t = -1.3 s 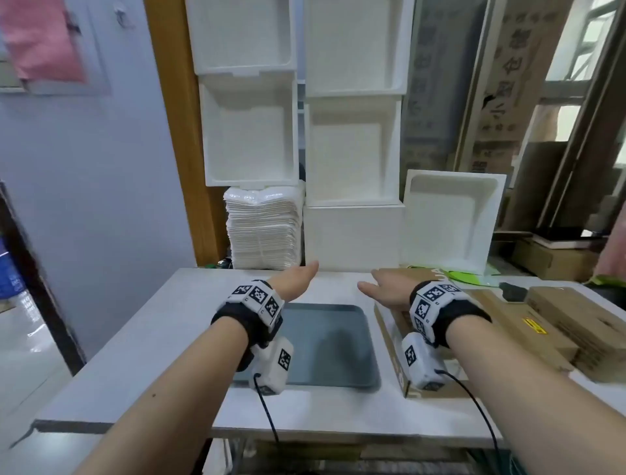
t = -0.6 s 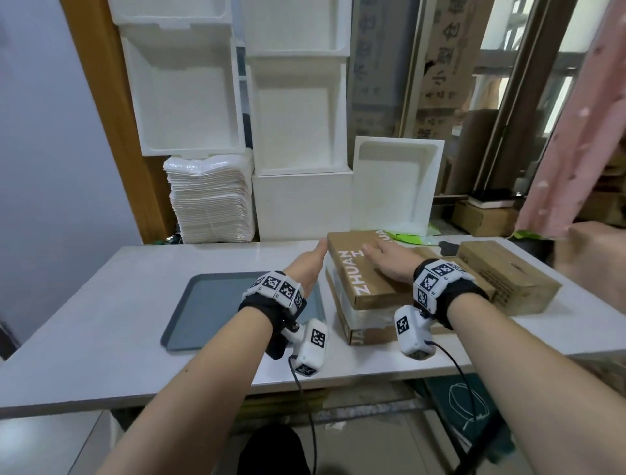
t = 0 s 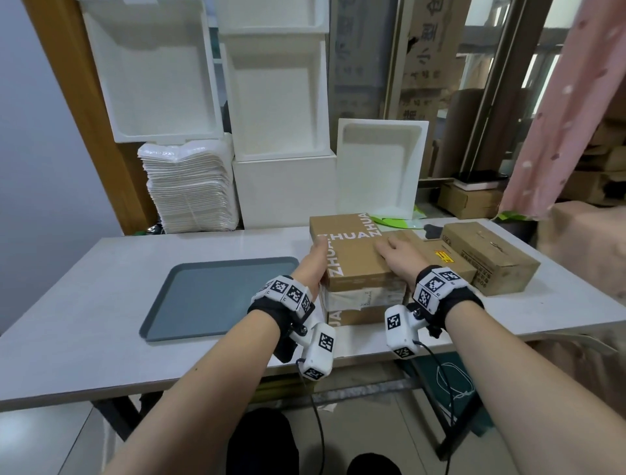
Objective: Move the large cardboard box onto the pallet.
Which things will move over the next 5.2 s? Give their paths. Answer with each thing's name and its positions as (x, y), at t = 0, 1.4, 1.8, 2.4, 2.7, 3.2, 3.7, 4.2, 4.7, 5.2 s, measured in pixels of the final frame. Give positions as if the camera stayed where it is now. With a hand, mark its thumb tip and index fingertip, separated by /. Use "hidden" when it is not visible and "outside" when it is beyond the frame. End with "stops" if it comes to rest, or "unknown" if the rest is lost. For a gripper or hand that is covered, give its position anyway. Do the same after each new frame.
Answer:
large ZHUAN cardboard box: (358, 266) (243, 263) (244, 263) (247, 263) (246, 264) (248, 263) (248, 264) (241, 267) stops
left hand: (323, 231)/(332, 247) (197, 229)/(223, 243) (188, 231)/(221, 243) (198, 238)/(224, 245) (190, 238)/(216, 245) (176, 195)/(192, 215) (175, 199)/(207, 213) (152, 212)/(186, 222) (143, 208)/(168, 228) (140, 215)/(182, 240)
right hand: (379, 241)/(388, 239) (261, 239)/(273, 243) (256, 234)/(261, 240) (256, 220)/(258, 232) (261, 215)/(269, 226) (270, 216)/(272, 221) (283, 218)/(271, 228) (290, 202)/(283, 212) (297, 208)/(300, 216) (293, 230)/(299, 245)

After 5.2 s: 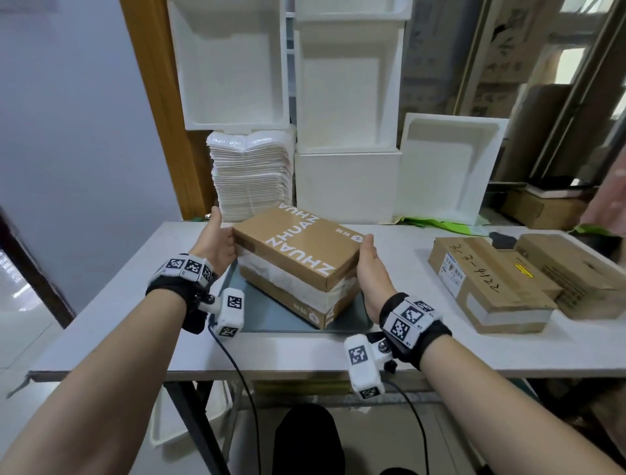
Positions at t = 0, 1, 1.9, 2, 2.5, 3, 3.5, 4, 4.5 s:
large ZHUAN cardboard box: (298, 263) (302, 268) (300, 265) (297, 265) (291, 272) (299, 272) (330, 264) (338, 263) (336, 266)
left hand: (216, 205)/(248, 231) (217, 235)/(254, 256) (225, 243)/(261, 248) (223, 245)/(259, 249) (216, 255)/(251, 258) (225, 254)/(260, 258) (260, 251)/(290, 254) (270, 250)/(299, 252) (269, 250)/(299, 256)
right hand: (368, 230)/(365, 245) (363, 223)/(339, 246) (369, 241)/(336, 258) (368, 241)/(334, 256) (362, 258)/(332, 268) (370, 261)/(340, 270) (399, 248)/(368, 260) (405, 247)/(378, 258) (405, 250)/(377, 263)

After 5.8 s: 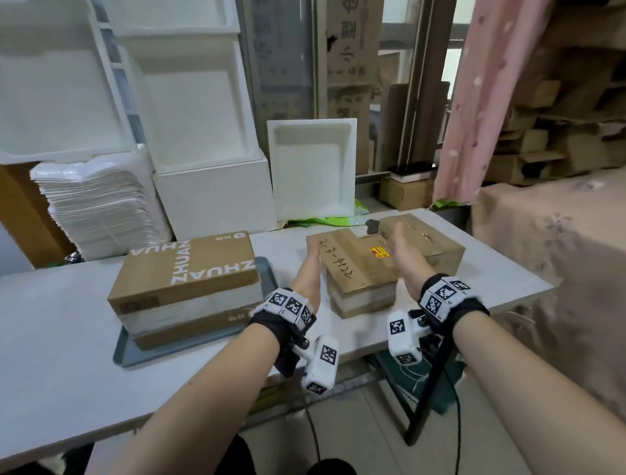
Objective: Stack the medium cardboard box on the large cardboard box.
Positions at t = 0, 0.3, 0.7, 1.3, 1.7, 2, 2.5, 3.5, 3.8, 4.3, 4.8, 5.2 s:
medium cardboard box with white shipping label: (350, 271) (350, 271) (347, 265) (278, 203) (162, 221) (157, 243) (165, 253) (156, 240) (155, 248) (160, 250) (143, 242) (139, 250)
left hand: (314, 239)/(332, 245) (326, 252)/(349, 260) (322, 243)/(339, 250) (243, 168)/(285, 190) (116, 177)/(170, 193) (106, 198)/(159, 215) (102, 195)/(129, 220) (90, 181)/(128, 202) (83, 197)/(124, 218) (83, 207)/(112, 232) (73, 207)/(116, 231) (64, 215)/(111, 237)
right hand: (399, 214)/(385, 236) (390, 232)/(382, 252) (380, 229)/(370, 248) (320, 169)/(305, 186) (193, 168)/(193, 203) (193, 192)/(196, 216) (194, 207)/(199, 212) (222, 184)/(206, 198) (230, 175)/(223, 193) (250, 200)/(260, 200) (228, 173)/(236, 189) (245, 198)/(246, 206)

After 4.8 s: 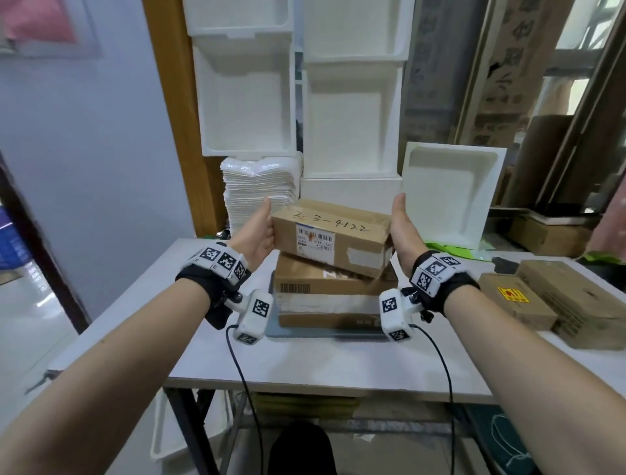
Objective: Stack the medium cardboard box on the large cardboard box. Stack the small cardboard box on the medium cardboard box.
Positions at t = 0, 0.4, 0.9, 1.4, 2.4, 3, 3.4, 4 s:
medium cardboard box with white shipping label: (333, 237) (327, 243) (336, 230) (335, 243) (331, 244) (330, 250) stops
left hand: (268, 198)/(281, 221) (258, 202)/(274, 226) (274, 201)/(299, 215) (276, 206)/(306, 223) (281, 210)/(304, 228) (311, 148)/(309, 162) (434, 168)/(432, 182) (580, 237)/(555, 262)
right hand: (399, 189)/(383, 203) (405, 213)/(391, 220) (400, 191)/(380, 205) (385, 215)/(381, 219) (385, 214)/(372, 224) (422, 205)/(424, 214) (502, 215)/(493, 226) outside

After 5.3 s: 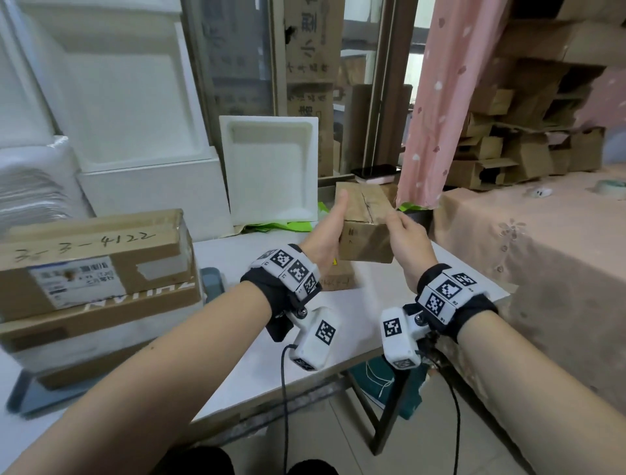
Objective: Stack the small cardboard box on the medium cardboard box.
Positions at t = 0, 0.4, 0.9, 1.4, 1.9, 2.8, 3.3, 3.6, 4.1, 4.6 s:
small cardboard box with black print: (366, 221) (243, 190) (24, 211) (29, 212) (47, 209) (69, 210) (92, 203) (92, 201) (89, 204) (72, 204)
left hand: (343, 192)/(373, 206) (200, 144)/(248, 170) outside outside outside (37, 166)/(66, 184) (20, 156)/(50, 177) outside/(27, 172) outside outside
right hand: (390, 209)/(380, 215) (273, 168)/(268, 183) (57, 186)/(76, 191) (29, 198)/(74, 182) (46, 222)/(72, 179) (41, 219)/(67, 173) (102, 199)/(124, 175) (140, 188)/(133, 171) (163, 192)/(153, 179) (116, 150)/(123, 172)

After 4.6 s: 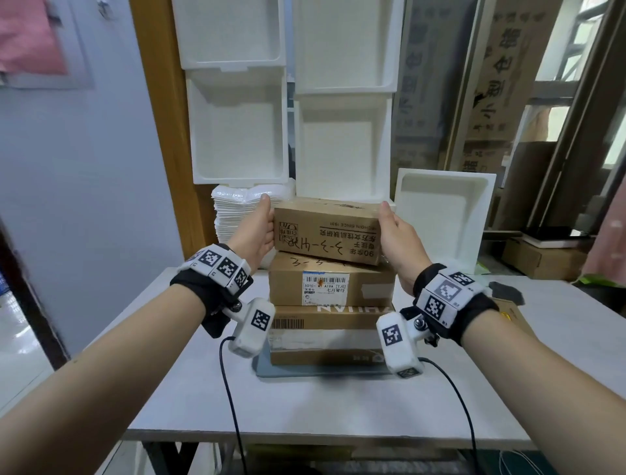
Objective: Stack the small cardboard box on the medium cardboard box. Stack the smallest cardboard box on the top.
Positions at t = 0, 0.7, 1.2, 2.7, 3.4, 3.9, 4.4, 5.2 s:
small cardboard box with black print: (328, 231) (329, 231) (332, 236) (346, 236) stops
smallest cardboard box with yellow sticker: (512, 315) (512, 315) (512, 315) (512, 315) (512, 315) (510, 322) (513, 265) (366, 186)
left hand: (265, 196)/(278, 214) (270, 195)/(291, 214) (276, 201)/(301, 215) (416, 151)/(401, 171) (501, 271)/(481, 287) (505, 304)/(522, 320) (508, 244)/(524, 257) (348, 156)/(374, 184)
right hand: (382, 199)/(365, 212) (374, 207)/(363, 214) (377, 211)/(361, 220) (486, 222)/(473, 232) (554, 303)/(542, 316) (530, 310)/(509, 322) (544, 254)/(517, 257) (382, 173)/(379, 184)

